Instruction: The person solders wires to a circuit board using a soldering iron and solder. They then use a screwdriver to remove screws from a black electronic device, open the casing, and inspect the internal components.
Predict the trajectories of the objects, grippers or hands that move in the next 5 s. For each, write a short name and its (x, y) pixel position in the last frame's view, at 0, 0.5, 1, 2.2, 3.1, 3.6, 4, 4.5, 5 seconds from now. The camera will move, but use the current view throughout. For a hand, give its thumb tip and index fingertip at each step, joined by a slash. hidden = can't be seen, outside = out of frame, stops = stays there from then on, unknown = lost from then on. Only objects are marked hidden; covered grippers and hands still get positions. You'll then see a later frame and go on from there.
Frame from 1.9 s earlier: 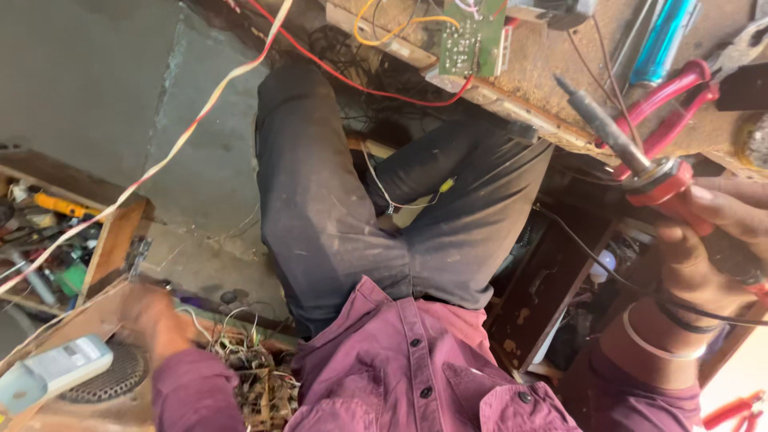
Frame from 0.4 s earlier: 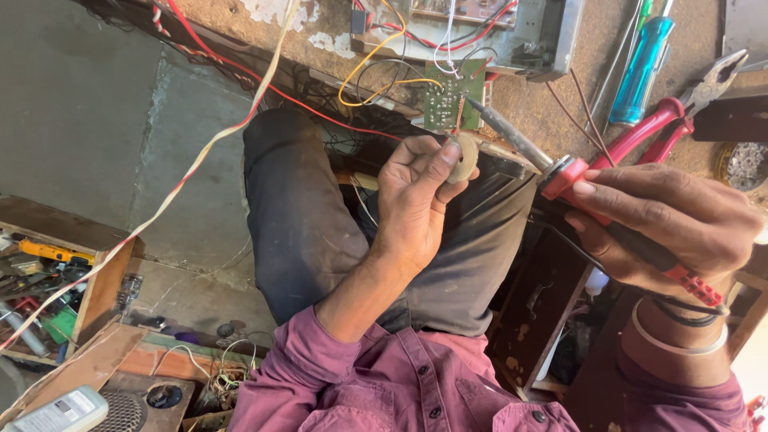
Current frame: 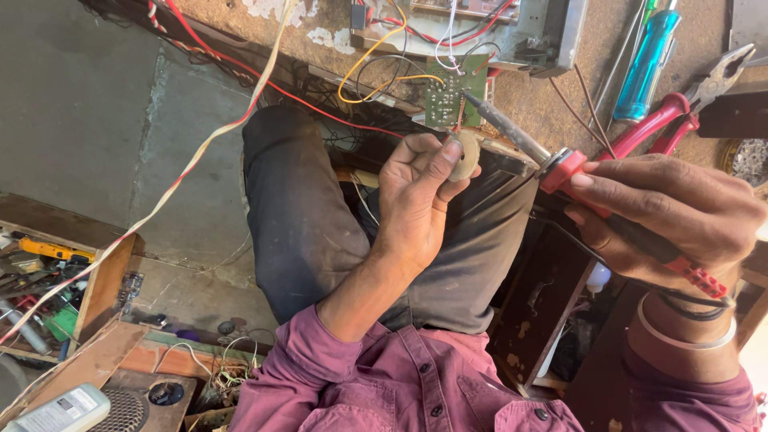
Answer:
red and black soldering iron: (578, 182) (579, 183) (571, 177) (686, 228) (621, 207) (602, 187) (585, 180) (582, 172) (582, 159)
small round spool of solder wick: (463, 156) (464, 156) (468, 154) (373, 274) (441, 171) (462, 156) stops
left hand: (449, 150)/(441, 147) (449, 151)/(440, 148) (452, 148)/(443, 146) (365, 239)/(343, 231) (426, 161)/(417, 154) (445, 149)/(438, 146) (445, 150)/(437, 145) (449, 149)/(442, 146) (450, 148)/(445, 143)
right hand: (571, 204)/(584, 175) (573, 198)/(582, 174) (571, 211)/(564, 179) (633, 254)/(657, 231) (613, 231)/(638, 214) (603, 212)/(621, 193) (589, 200)/(595, 179) (585, 194)/(589, 178) (576, 188)/(576, 170)

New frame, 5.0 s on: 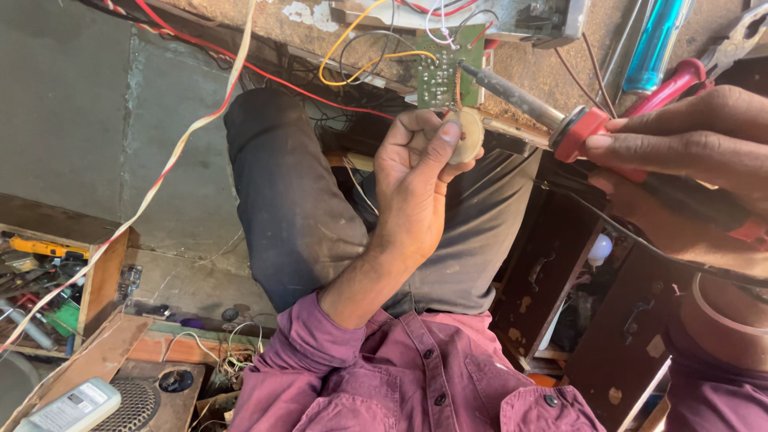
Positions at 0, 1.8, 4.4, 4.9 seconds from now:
red and black soldering iron: (590, 139) outside outside hidden
black electronic device with vented casing: hidden hidden (424, 237) (443, 247)
left hand: (447, 129)/(441, 124) outside (422, 253)/(412, 209) (437, 266)/(437, 207)
right hand: (583, 170)/(585, 152) outside unknown

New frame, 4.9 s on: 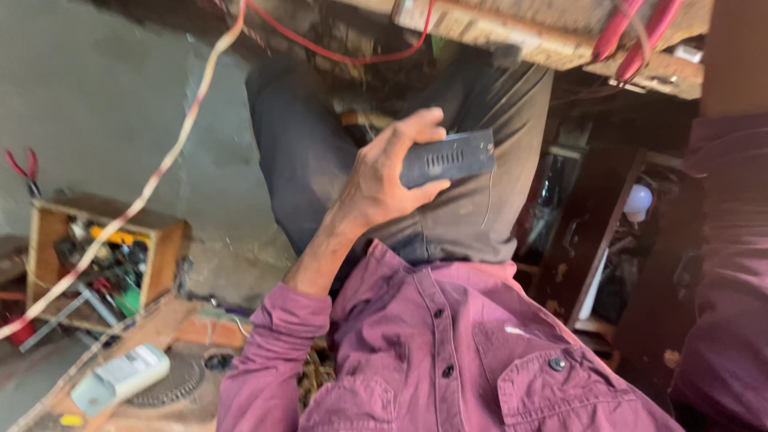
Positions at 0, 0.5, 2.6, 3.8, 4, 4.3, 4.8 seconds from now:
black electronic device with vented casing: (444, 160) (443, 147) (424, 109) (392, 129) (389, 129) (387, 154) (407, 159)
green screwdriver: hidden hidden hidden (503, 121) (503, 123) (479, 151) (482, 173)
left hand: (442, 186)/(433, 112) (446, 169)/(417, 124) (444, 124)/(397, 28) (463, 160)/(442, 90) (458, 160)/(438, 98) (440, 183)/(438, 139) (458, 195)/(458, 156)

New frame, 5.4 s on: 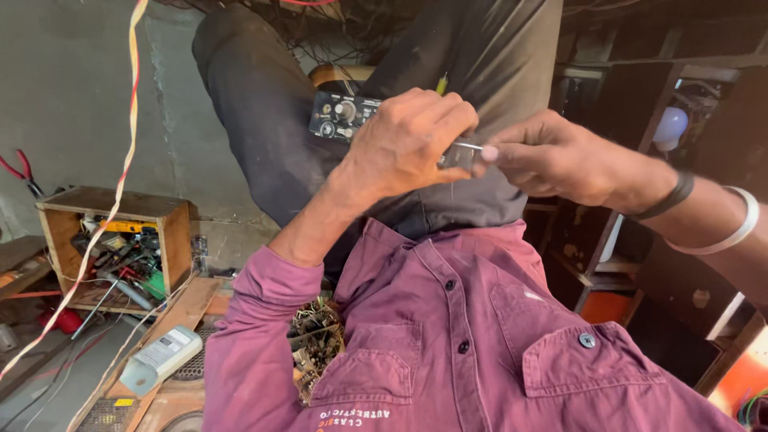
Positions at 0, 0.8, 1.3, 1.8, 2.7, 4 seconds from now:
black electronic device with vented casing: (394, 130) (397, 130) (395, 126) (386, 126) (382, 122) (433, 151)
green screwdriver: (492, 150) (507, 122) (505, 121) (503, 113) (522, 99) (526, 126)
left hand: (472, 172)/(461, 128) (471, 165)/(452, 112) (471, 152)/(447, 110) (451, 134)/(440, 106) (429, 114)/(426, 101) outside
right hand: (491, 156)/(479, 177) (507, 121)/(516, 114) (510, 128)/(522, 125) (495, 130)/(502, 95) (527, 97)/(536, 89) (456, 183)/(507, 137)

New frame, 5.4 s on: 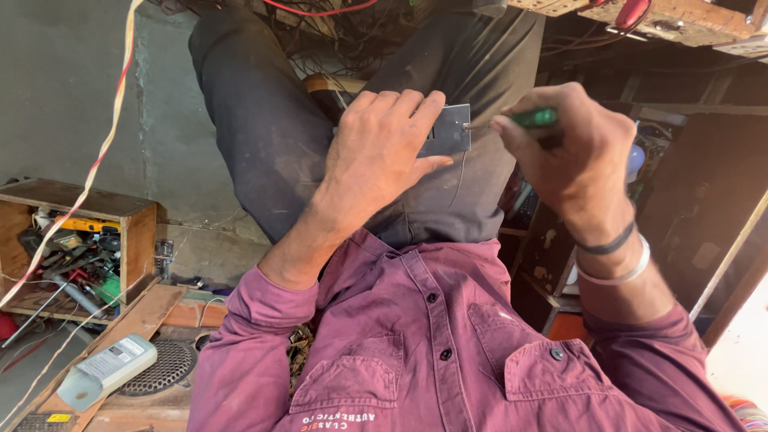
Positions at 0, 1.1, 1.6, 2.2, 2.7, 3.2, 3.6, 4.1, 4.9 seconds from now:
black electronic device with vented casing: (408, 130) (416, 143) (413, 137) (409, 142) (408, 142) (410, 146) (405, 142) (404, 143) (403, 163)
green screwdriver: (521, 120) (513, 148) (500, 145) (522, 137) (518, 145) (516, 146) (512, 148) (543, 135) (458, 181)
left hand: (446, 164)/(436, 93) (458, 172)/(450, 133) (454, 168)/(443, 122) (478, 158)/(488, 128) (484, 151)/(487, 130) (486, 149)/(492, 137) (481, 152)/(484, 139) (477, 148)/(474, 136) outside
right hand: (497, 120)/(526, 108) (514, 159)/(540, 156) (502, 164)/(518, 147) (519, 151)/(549, 150) (511, 163)/(536, 144) (510, 164)/(531, 146) (512, 161)/(527, 144) (545, 149)/(550, 128) (430, 212)/(443, 151)

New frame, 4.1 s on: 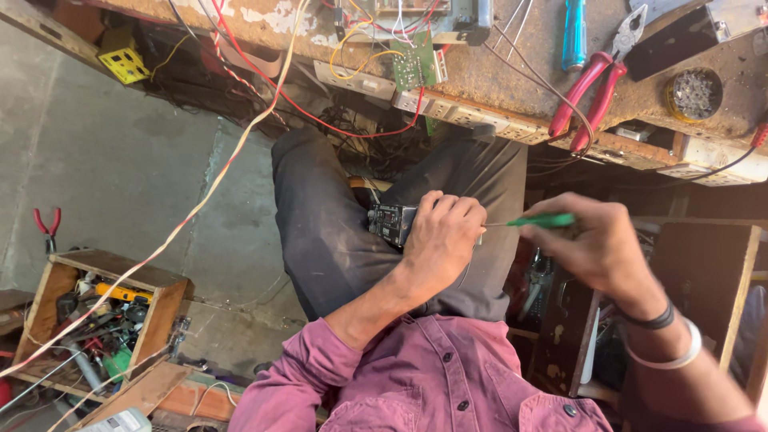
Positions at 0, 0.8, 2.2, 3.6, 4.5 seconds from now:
black electronic device with vented casing: (422, 224) (421, 241) (437, 214) (427, 221) (429, 218)
green screwdriver: (530, 221) (466, 259) (483, 208) (478, 211) (487, 198)
left hand: (480, 231)/(478, 221) (540, 45)/(550, 14) (441, 237)/(427, 191) (456, 235)/(449, 210) (445, 222)/(447, 206)
right hand: (533, 231)/(535, 216) (442, 285)/(453, 233) (483, 206)/(485, 205) (480, 220)/(486, 201) (470, 214)/(485, 180)

